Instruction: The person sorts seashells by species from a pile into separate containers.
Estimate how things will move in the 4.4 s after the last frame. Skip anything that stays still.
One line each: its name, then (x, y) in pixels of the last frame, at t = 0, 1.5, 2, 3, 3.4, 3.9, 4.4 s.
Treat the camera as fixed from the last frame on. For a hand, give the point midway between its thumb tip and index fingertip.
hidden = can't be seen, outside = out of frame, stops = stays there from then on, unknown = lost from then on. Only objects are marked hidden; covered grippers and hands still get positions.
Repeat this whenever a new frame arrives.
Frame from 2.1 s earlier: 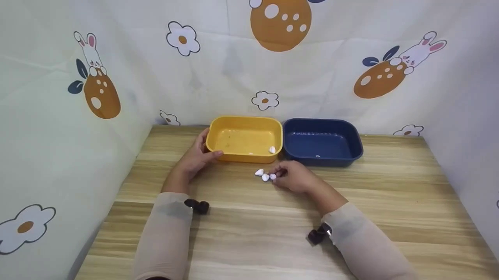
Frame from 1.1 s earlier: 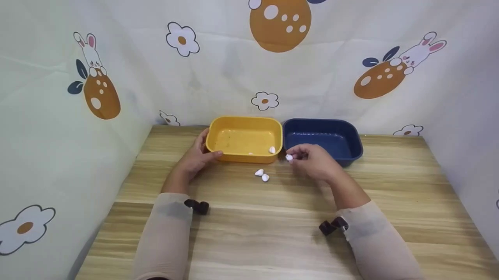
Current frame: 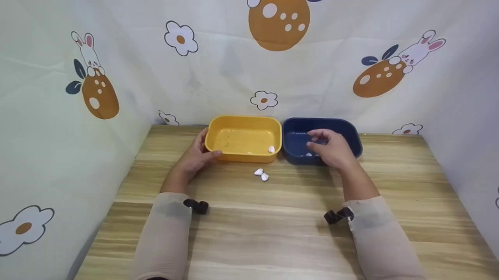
white seashell: (264, 177) (264, 177) (264, 177) (265, 177) (265, 172) (267, 166) (267, 163)
right hand: (305, 142) (259, 169) (260, 177) (261, 182) (263, 178) (264, 172) (264, 170)

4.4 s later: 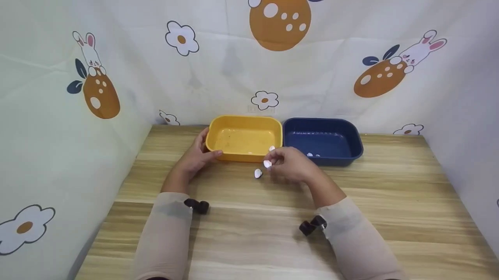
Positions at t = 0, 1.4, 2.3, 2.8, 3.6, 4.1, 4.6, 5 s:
white seashell: (267, 163) (263, 142) (248, 153) stops
white seashell: (258, 173) (258, 173) (258, 173) (258, 173) (258, 177) (258, 175) (262, 161) (271, 152)
right hand: (265, 170) (259, 145) (258, 163) (257, 176) (254, 181) (254, 180) (258, 166) (267, 156)

